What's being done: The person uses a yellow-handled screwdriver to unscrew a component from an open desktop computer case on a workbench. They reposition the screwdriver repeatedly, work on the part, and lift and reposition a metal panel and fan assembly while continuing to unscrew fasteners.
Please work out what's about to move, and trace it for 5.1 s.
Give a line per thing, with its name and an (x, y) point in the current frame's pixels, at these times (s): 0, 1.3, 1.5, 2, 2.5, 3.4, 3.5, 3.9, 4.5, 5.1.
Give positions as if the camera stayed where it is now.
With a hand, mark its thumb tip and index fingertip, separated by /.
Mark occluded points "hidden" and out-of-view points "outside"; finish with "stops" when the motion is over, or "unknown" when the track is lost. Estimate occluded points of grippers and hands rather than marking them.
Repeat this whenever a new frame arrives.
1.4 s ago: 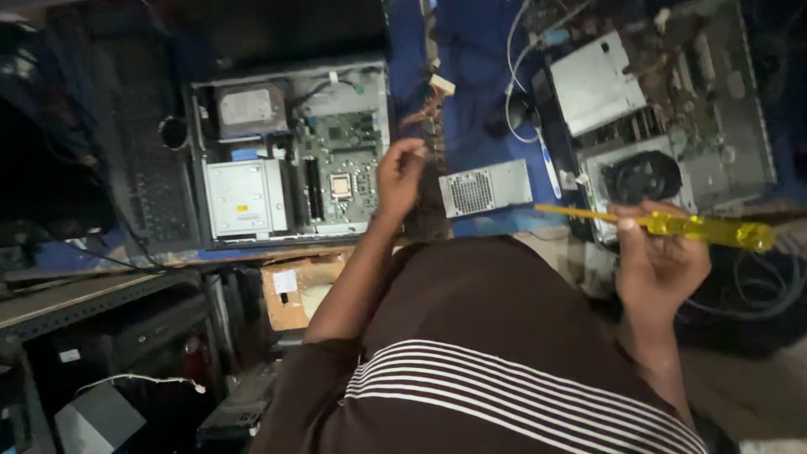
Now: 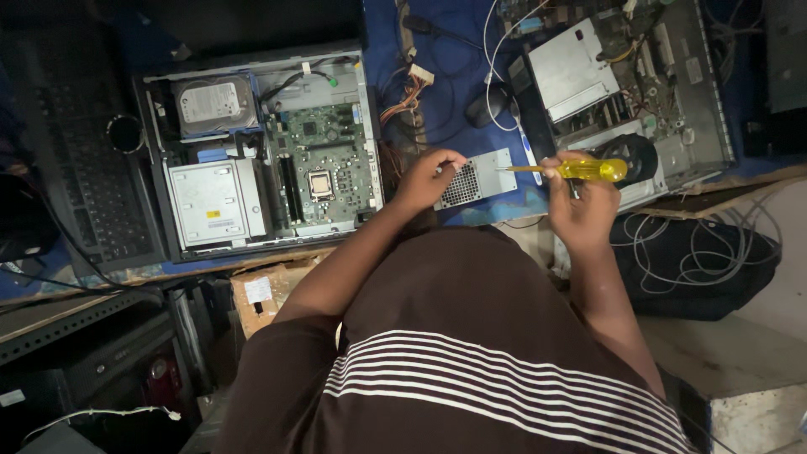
yellow-handled screwdriver: (567, 169) (565, 179) (567, 174) (571, 174) (569, 167) (553, 165) (545, 174) (558, 158) (552, 145) (552, 153)
left hand: (456, 167)/(461, 161) (524, 171)/(539, 163) (527, 176)/(540, 163) (528, 177)/(540, 166) (527, 175)/(535, 162) (525, 173)/(521, 160) (529, 177)/(535, 166) (532, 171)/(542, 147) (518, 155)/(525, 138) (518, 166)/(519, 157)
right hand: (553, 168)/(559, 155) (543, 182)/(563, 144) (576, 162)/(586, 157) (586, 156)/(592, 156) (589, 140)/(588, 143) (604, 152)/(595, 177) (582, 165)/(601, 181) (541, 161)/(577, 151) (574, 103)/(560, 120) (565, 121)/(553, 155)

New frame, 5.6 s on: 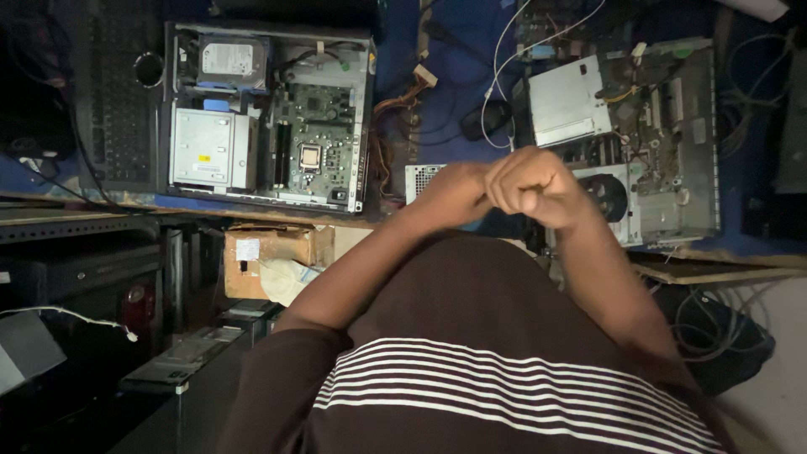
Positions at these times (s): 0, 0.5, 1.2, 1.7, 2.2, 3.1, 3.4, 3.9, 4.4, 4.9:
yellow-handled screwdriver: (507, 184) (513, 180) (523, 180) (500, 182) (503, 168) (511, 166) (511, 169) (524, 184) (547, 187) (569, 190)
left hand: (499, 199)/(504, 184) (493, 194)/(497, 181) (495, 192)/(502, 175) (488, 187)/(487, 171) (499, 185)/(496, 165) (497, 183)/(502, 169) (496, 183)/(492, 168) (465, 194)/(473, 179) (473, 189)/(479, 184) (468, 187)/(473, 181)
right hand: (527, 202)/(538, 210) (475, 185)/(503, 176) (495, 176)/(513, 182) (460, 203)/(502, 175) (502, 171)/(521, 155) (526, 166)/(514, 147) (493, 181)/(506, 161) (517, 189)/(513, 169) (535, 193)/(539, 169) (557, 195)/(566, 172)

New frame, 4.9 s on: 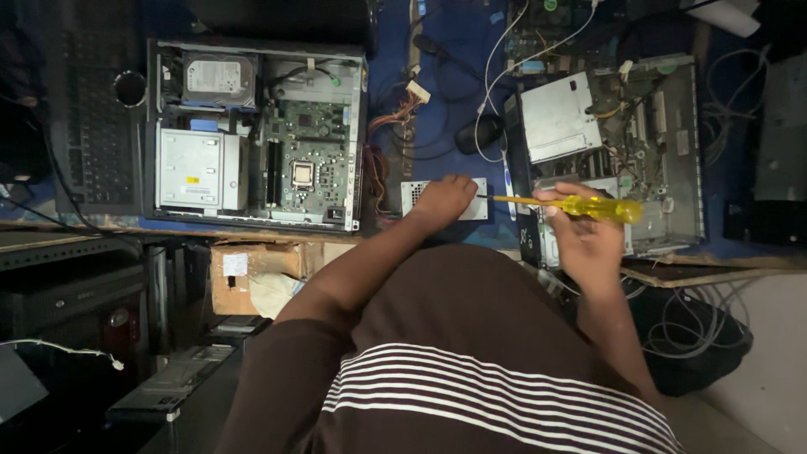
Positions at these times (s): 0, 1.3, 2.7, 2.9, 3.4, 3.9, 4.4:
yellow-handled screwdriver: (564, 204) (570, 210) (492, 182) (492, 182) (498, 197) (488, 198) (475, 199)
left hand: (460, 198)/(465, 191) outside (462, 198)/(473, 186) (461, 197)/(470, 186) (462, 200)/(467, 191) (473, 213)/(484, 200) (480, 206)/(485, 195)
right hand: (552, 209)/(560, 186) (557, 215)/(568, 194) (487, 190)/(487, 171) (483, 190)/(486, 171) (494, 217)/(506, 178) (493, 192)/(498, 215) (484, 197)/(493, 194)

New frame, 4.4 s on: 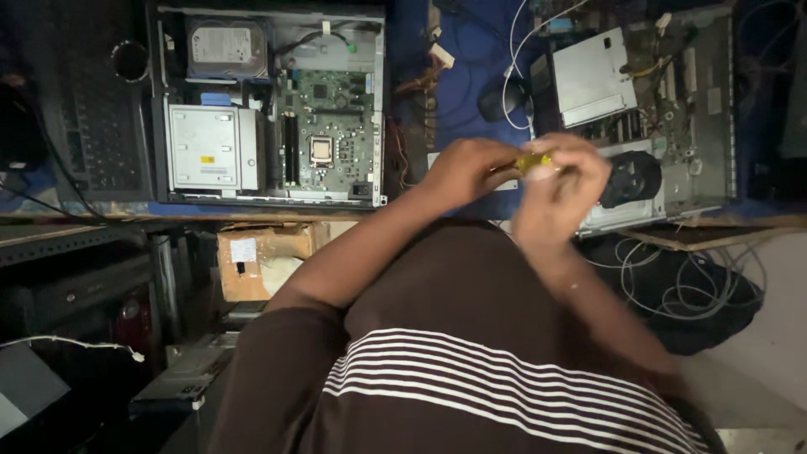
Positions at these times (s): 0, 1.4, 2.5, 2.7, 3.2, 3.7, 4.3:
yellow-handled screwdriver: (525, 164) (529, 161) (534, 166) (535, 165) (543, 167) (550, 170) (564, 176)
left hand: (512, 175)/(517, 163) (522, 181)/(524, 165) (511, 181)/(522, 162) (513, 176)/(515, 165) (501, 175)/(507, 162) (472, 164)/(481, 155) (478, 178)/(487, 169)
right hand: (538, 160)/(542, 159) (554, 165)/(552, 144) (529, 173)/(529, 159) (517, 174)/(527, 157) (518, 172)/(527, 156) (528, 173)/(536, 157) (540, 178)/(550, 160)

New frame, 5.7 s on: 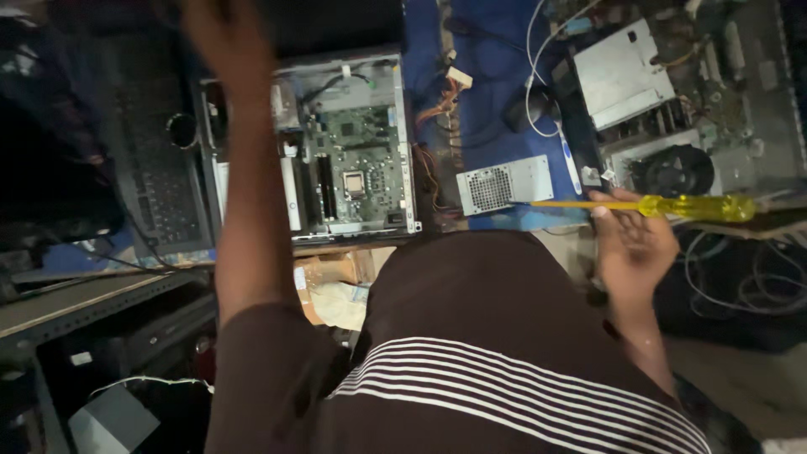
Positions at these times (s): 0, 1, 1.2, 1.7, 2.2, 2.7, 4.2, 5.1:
yellow-handled screwdriver: (641, 206) (640, 212) (641, 216) (643, 195) (607, 181) (599, 180) (555, 164) (566, 154)
grey metal power supply with fan grille: (504, 185) (504, 185) (504, 185) (504, 185) (504, 185) (505, 185) (515, 188) (520, 195)
left hand: outside (630, 253)/(642, 260) (621, 263)/(635, 273) (716, 435)/(725, 448) (490, 109)/(504, 109) (511, 159)/(522, 150) (519, 180)/(526, 167) (539, 169)/(537, 156)
right hand: (601, 210)/(614, 192) (597, 217)/(613, 198) (596, 219)/(611, 202) (605, 195)/(622, 180) (578, 184)/(586, 169) (572, 181)/(572, 173) (573, 150)/(568, 161) (593, 109)/(554, 145)

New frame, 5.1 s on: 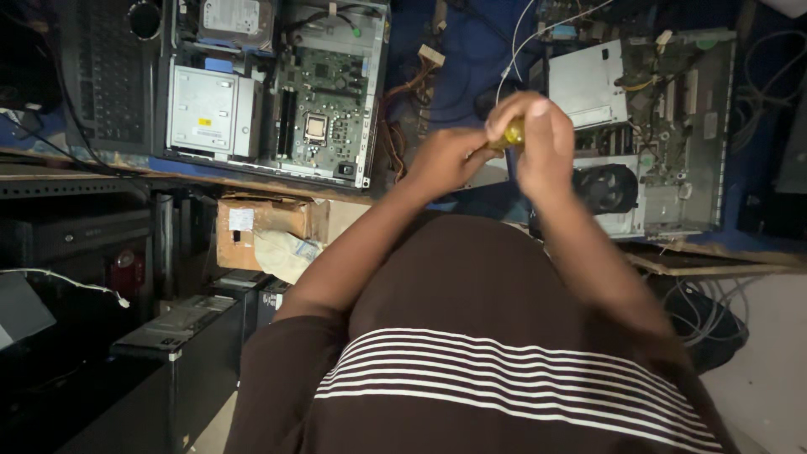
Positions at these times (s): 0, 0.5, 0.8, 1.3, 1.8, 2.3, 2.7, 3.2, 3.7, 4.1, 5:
yellow-handled screwdriver: (509, 136) (518, 161) (496, 143) (497, 142) (495, 144) (495, 151) (501, 146) (496, 151) (511, 144) (520, 144) (620, 171)
left hand: (493, 157)/(494, 145) (487, 171)/(498, 158) (495, 156)/(480, 137) (490, 153)/(485, 138) (490, 159)/(477, 141) (488, 162)/(489, 138) (485, 157)/(479, 145) (482, 163)/(474, 148) (447, 160)/(459, 146) (462, 165)/(467, 149) (367, 52)/(368, 45)
right hand: (540, 97)/(502, 126) (543, 139)/(513, 167) (495, 150)/(516, 128) (494, 152)/(504, 123) (497, 155)/(502, 140) (492, 160)/(500, 137) (490, 155)/(500, 144) (489, 160)/(491, 148) (500, 153)/(501, 140) (505, 155)/(507, 145) (580, 175)/(588, 157)

